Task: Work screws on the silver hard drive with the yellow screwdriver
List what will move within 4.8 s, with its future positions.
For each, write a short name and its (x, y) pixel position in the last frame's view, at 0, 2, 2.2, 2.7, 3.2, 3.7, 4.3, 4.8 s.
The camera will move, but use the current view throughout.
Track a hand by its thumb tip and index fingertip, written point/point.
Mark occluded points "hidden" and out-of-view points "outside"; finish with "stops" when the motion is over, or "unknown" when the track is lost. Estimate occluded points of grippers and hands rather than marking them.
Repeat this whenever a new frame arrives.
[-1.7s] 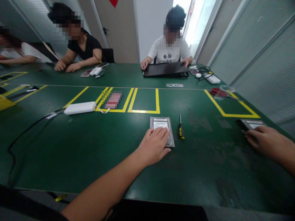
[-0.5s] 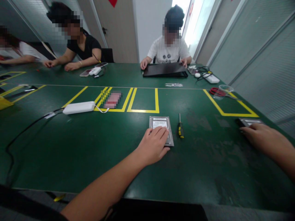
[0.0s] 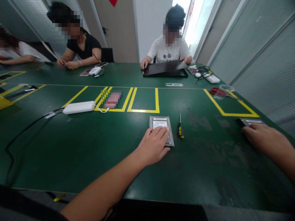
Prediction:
left hand: (170, 148)/(170, 132) (170, 148)/(170, 132) (170, 148)/(170, 132) (170, 148)/(171, 132) (170, 148)/(170, 132) (171, 144)/(171, 129) (166, 136)/(170, 132) (165, 136)/(167, 135)

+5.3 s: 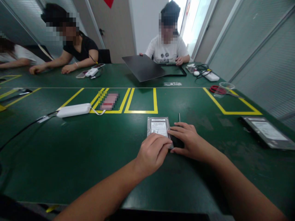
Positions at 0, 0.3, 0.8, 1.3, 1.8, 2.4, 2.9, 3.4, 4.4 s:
left hand: (169, 145)/(172, 144) (172, 147)/(173, 147) (173, 150)/(177, 150) (173, 149)/(179, 147) (172, 146)/(174, 146) (169, 147)/(169, 148) (169, 148)/(170, 148) (169, 148)/(171, 148) (169, 146)/(167, 146)
right hand: (172, 148)/(167, 132) (172, 148)/(167, 132) (171, 147)/(165, 132) (169, 147)/(164, 132) (168, 147)/(163, 132) (175, 138)/(169, 129) (178, 135)/(174, 129) stops

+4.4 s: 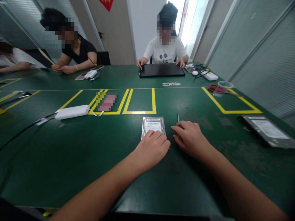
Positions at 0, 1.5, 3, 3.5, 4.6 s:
yellow and black screwdriver: (178, 118) (178, 124) (188, 131) (186, 133) (182, 132)
left hand: (167, 146)/(165, 147) (165, 149)/(163, 147) (164, 152)/(166, 149) stops
right hand: (176, 134)/(172, 129) (177, 133)/(176, 128) (189, 129)/(188, 123) (187, 131)/(185, 125) (186, 135)/(191, 124)

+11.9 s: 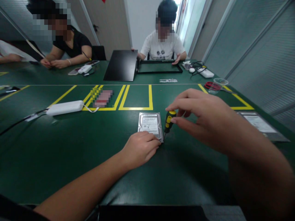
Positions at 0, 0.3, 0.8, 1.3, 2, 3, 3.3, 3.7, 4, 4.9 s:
right hand: (176, 117)/(169, 114) (170, 123)/(167, 119) (172, 117)/(169, 114) (169, 122)/(171, 119) (178, 119)/(168, 117) (180, 117)/(174, 117) (178, 121)/(171, 119) (181, 122)/(167, 119) (177, 124)/(168, 120) (171, 119)/(169, 119)

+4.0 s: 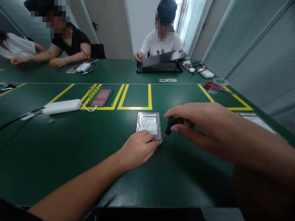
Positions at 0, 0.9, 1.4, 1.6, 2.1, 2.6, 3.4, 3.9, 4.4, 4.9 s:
right hand: (176, 126)/(166, 121) (169, 120)/(167, 120) (175, 117)/(165, 114) (167, 119)/(166, 119) (167, 119)/(166, 119) (173, 118)/(168, 118) (173, 118)/(171, 116) (172, 119)/(172, 116) (176, 119)/(169, 119) (175, 119)/(169, 118)

